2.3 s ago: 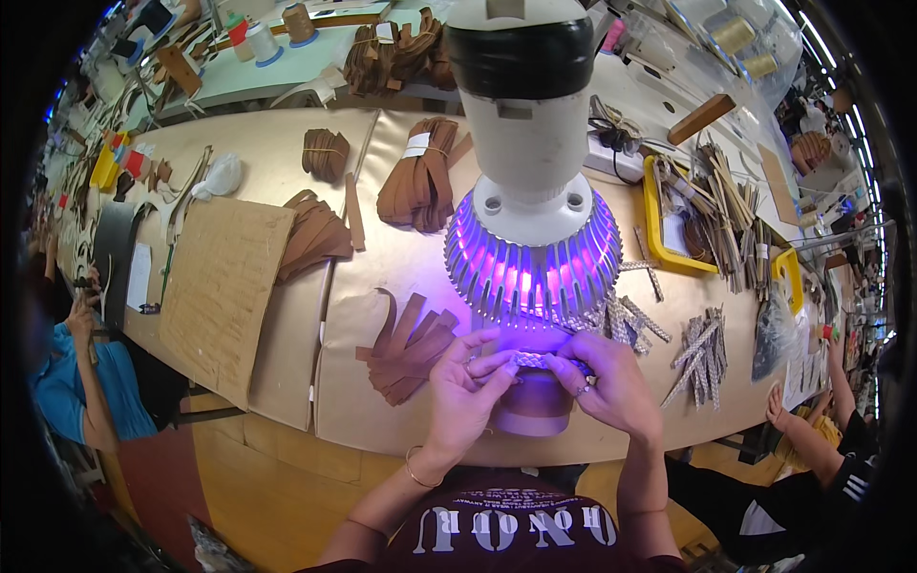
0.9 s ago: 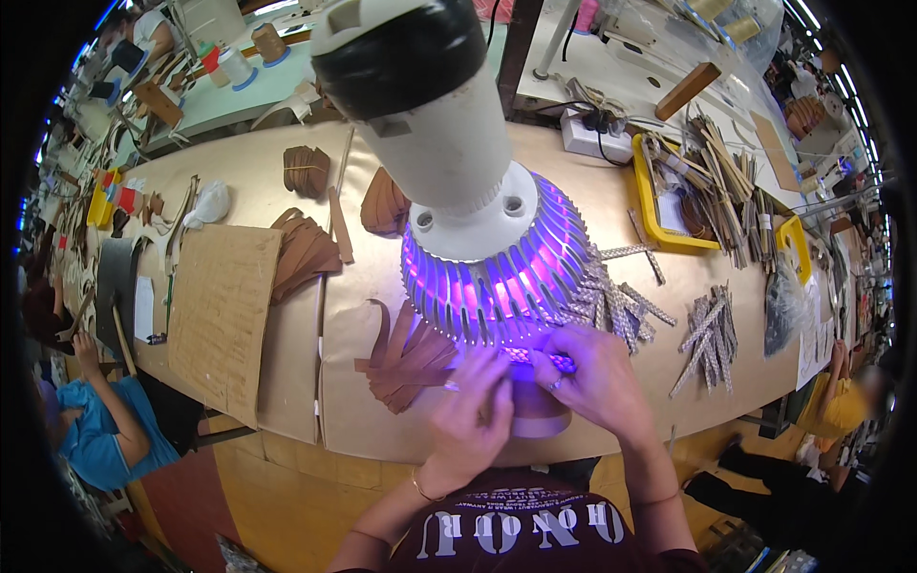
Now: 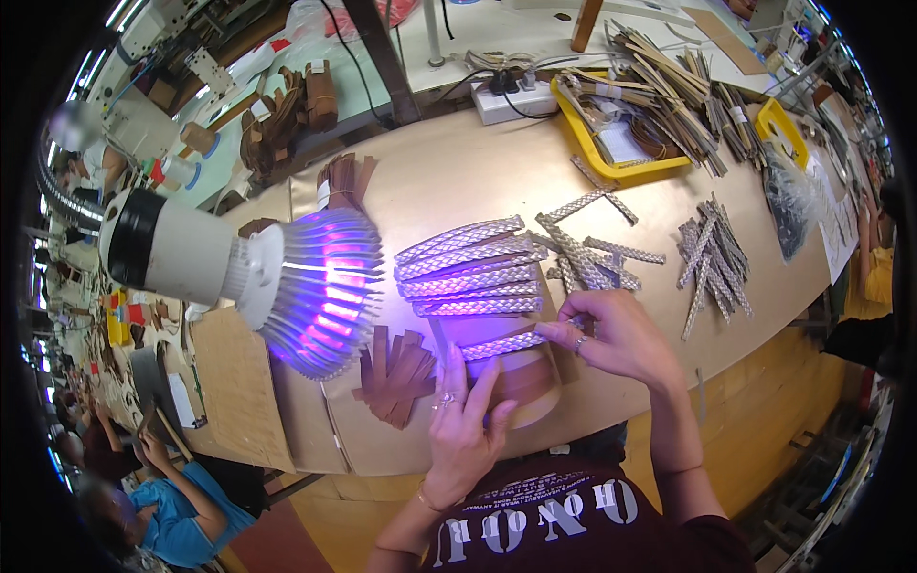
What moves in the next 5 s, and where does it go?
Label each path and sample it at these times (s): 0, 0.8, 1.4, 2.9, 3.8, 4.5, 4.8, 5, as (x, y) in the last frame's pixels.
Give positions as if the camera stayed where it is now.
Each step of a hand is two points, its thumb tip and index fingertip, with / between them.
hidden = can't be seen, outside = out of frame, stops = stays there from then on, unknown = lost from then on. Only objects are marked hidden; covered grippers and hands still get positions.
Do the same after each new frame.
silver braided strip: (502, 345) (491, 344) (483, 345) hidden hidden hidden hidden hidden
brown leather strip: (506, 355) (493, 352) (486, 352) hidden hidden hidden hidden hidden
silver braided strip: hidden hidden hidden hidden (588, 366) (538, 325) (494, 312) (459, 312)
left hand: (514, 399)/(494, 360) (476, 399)/(468, 362) (478, 401)/(466, 363) (434, 354)/(423, 344) (503, 393)/(491, 368) (478, 355)/(477, 341) (427, 358)/(439, 348) (406, 369)/(421, 358)
right hand: (541, 334)/(569, 330) (526, 318)/(534, 334) (519, 317)/(531, 327) (551, 308)/(566, 284) (586, 353)/(592, 349) (533, 323)/(541, 293) (490, 315)/(494, 267) (483, 299)/(505, 238)

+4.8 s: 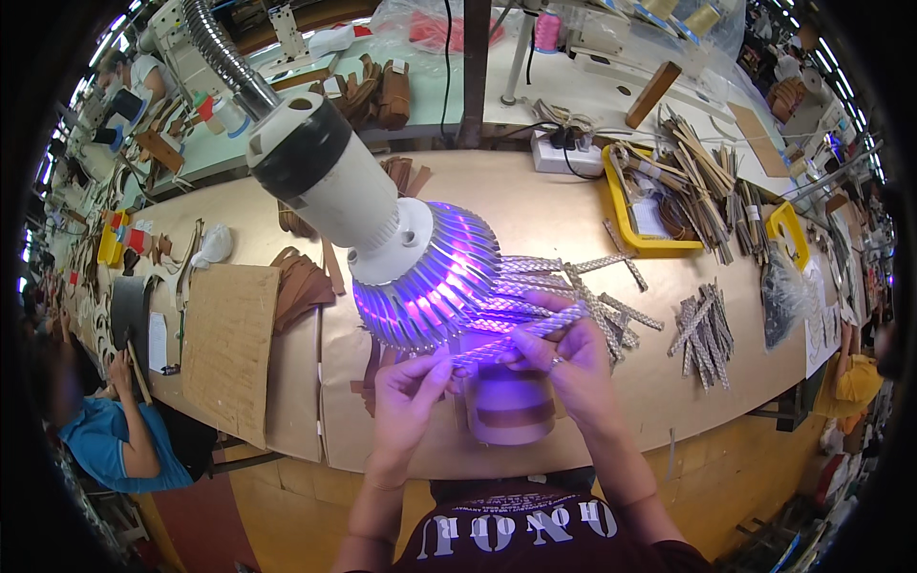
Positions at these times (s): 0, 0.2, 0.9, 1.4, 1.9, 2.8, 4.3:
silver braided strip: (519, 337) (491, 328) (516, 369) (505, 378) (503, 376) (505, 376) (532, 375)
brown leather strip: (509, 375) (509, 375) (519, 381) (507, 387) (505, 385) (502, 386) (528, 383)
left hand: (446, 365)/(457, 358) (424, 370)/(439, 364) (501, 387)/(490, 367) (485, 383)/(469, 349) (482, 386)/(466, 351) (463, 389)/(458, 350) (502, 411)/(491, 379)
right hand: (519, 337)/(528, 298) (520, 321)/(548, 274) (536, 372)/(544, 375) (518, 384)/(529, 379) (515, 382)/(529, 377) (508, 379)/(529, 376) (551, 377)/(575, 377)

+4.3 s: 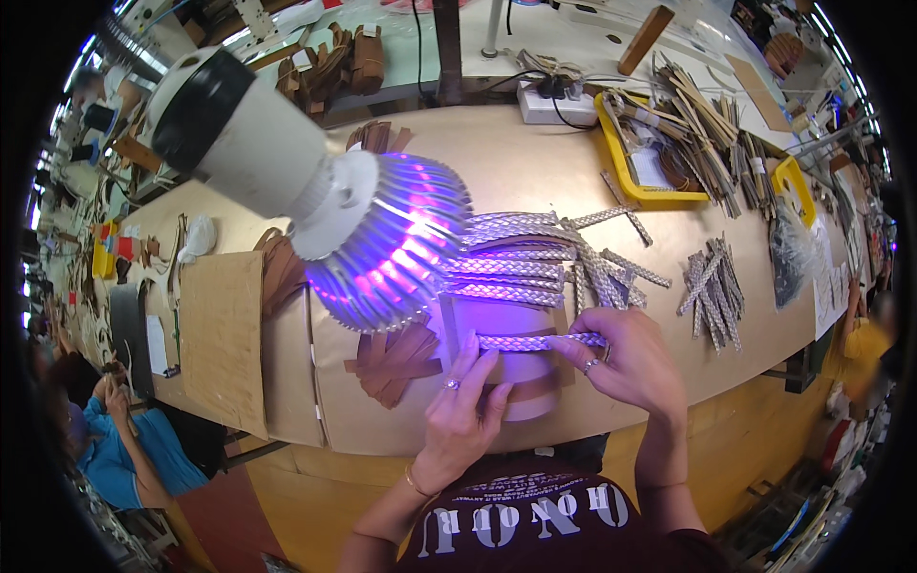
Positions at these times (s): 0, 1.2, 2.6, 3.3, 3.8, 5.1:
silver braided strip: (533, 342) (499, 347) hidden hidden hidden hidden
brown leather strip: (529, 351) (501, 355) hidden hidden hidden hidden
brown leather strip: (527, 390) (527, 390) (527, 390) (566, 352) (553, 370) (506, 323)
left hand: (503, 382)/(489, 350) (500, 404)/(496, 353) (473, 388)/(464, 355) (552, 426)/(540, 397) (533, 396)/(517, 375) (443, 350)/(432, 326)
right hand: (553, 345)/(580, 343) (537, 343)/(544, 352) (549, 305)/(569, 288) (589, 373)/(578, 341) (608, 450)/(550, 360) (547, 305)/(558, 273)

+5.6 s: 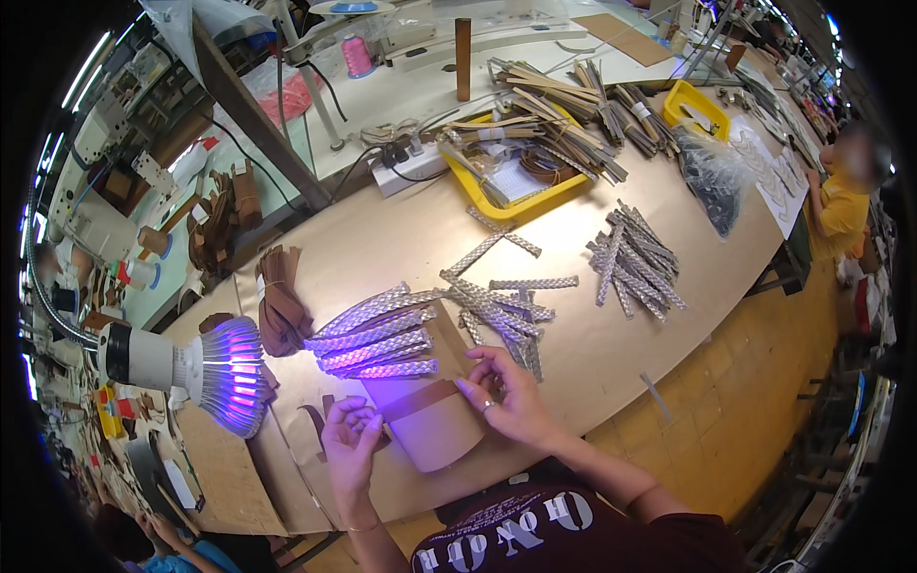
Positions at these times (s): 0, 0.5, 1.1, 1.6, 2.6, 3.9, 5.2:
silver braided strip: (533, 284) (533, 282) (421, 382) (382, 371) (385, 394) (416, 409) (413, 422)
brown leather strip: (421, 398) (417, 396) (417, 396) (417, 396) (417, 396) (417, 396) (427, 426)
left hand: (374, 417)/(361, 400) (338, 427)/(333, 416) (386, 421)/(372, 392) (362, 392)/(356, 365) (423, 442)/(413, 434) (392, 412)/(380, 396) (411, 431)/(385, 407)
right hand: (470, 378)/(473, 354) (556, 295)/(561, 287) (476, 379)/(477, 366) (438, 366)/(421, 357) (379, 393)/(372, 394) (435, 405)/(428, 395) (423, 417)/(421, 393)

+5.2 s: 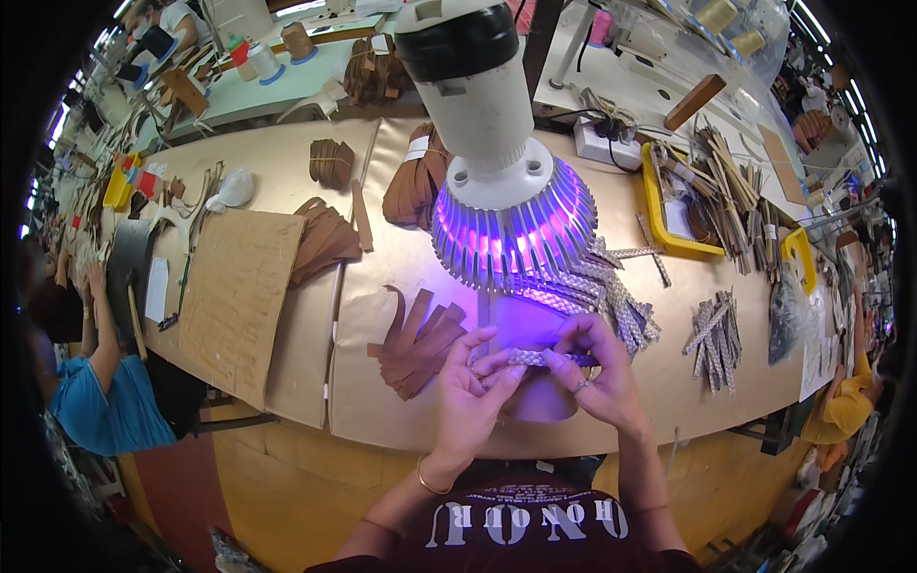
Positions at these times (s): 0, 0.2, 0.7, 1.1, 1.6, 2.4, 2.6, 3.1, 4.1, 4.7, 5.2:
silver braided strip: (539, 358) (544, 351) (543, 347) (541, 346) (535, 345) (539, 343) (538, 342) (541, 344) (540, 346) (561, 350) (551, 348)
brown leather strip: (536, 368) (538, 361) (539, 355) (537, 354) (529, 353) (533, 351) (533, 351) (534, 353) hidden (556, 357) (547, 356)
left hand: (514, 365)/(496, 329) (510, 357)/(493, 323) (510, 353)/(494, 320) (507, 355)/(493, 320) (497, 349)/(486, 315) (508, 350)/(486, 311) (507, 350)/(484, 309) (505, 347)/(486, 311) (505, 338)/(479, 309) (529, 374)/(527, 347) (520, 375)/(526, 355)
right hand: (548, 358)/(557, 335) (547, 354)/(562, 325) (547, 348)/(567, 325) (545, 345)/(566, 323) (538, 344)/(563, 327) (546, 336)/(568, 321) (545, 337)/(570, 321) (543, 344)/(575, 332) (536, 341)/(564, 331) (567, 349)/(594, 346) (573, 347)/(588, 354)

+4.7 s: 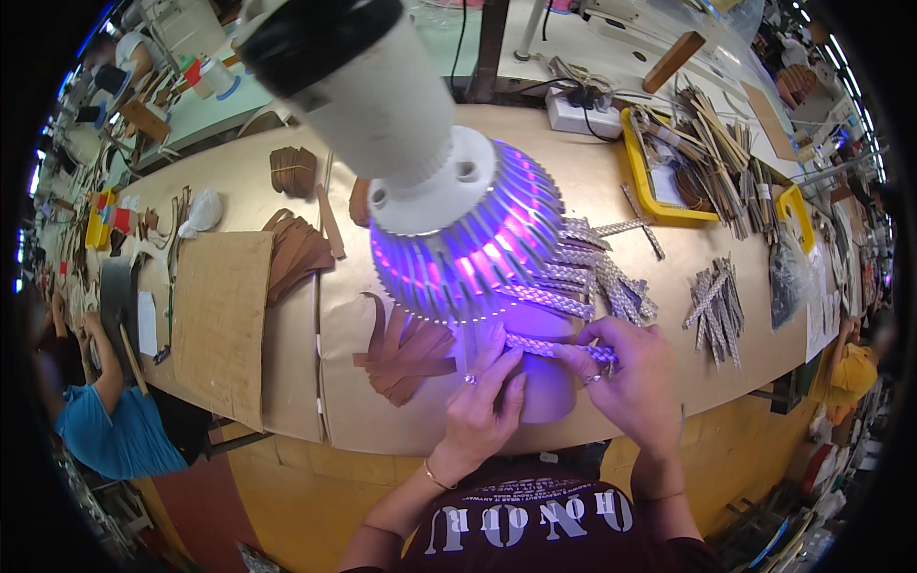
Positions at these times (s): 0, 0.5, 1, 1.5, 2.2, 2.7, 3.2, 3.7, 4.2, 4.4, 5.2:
silver braided strip: (552, 350) (541, 348) (525, 347) (524, 350) (525, 355) (521, 362) (519, 362) (521, 351) hidden hidden hidden
brown leather strip: (547, 357) (538, 356) (525, 356) (523, 359) (526, 362) (524, 355) (521, 355) (523, 343) hidden hidden hidden
left hand: (520, 376)/(515, 349) (512, 378)/(515, 356) (501, 384)/(504, 357) (516, 397)/(521, 362) (516, 403)/(519, 367) (512, 410)/(519, 370) (515, 412)/(521, 371) (506, 398)/(516, 366) (428, 372)/(421, 354) (430, 372)/(422, 351) (419, 377)/(418, 369)
right hand: (557, 350)/(586, 343) (564, 346)/(582, 350) (564, 346)/(575, 354) (554, 344)/(563, 353) (563, 346)/(563, 352) (560, 362)/(560, 363) (555, 355)/(557, 361) (553, 348)/(559, 350) (599, 252)/(605, 247) (618, 282)/(627, 270) (574, 373)/(582, 354)

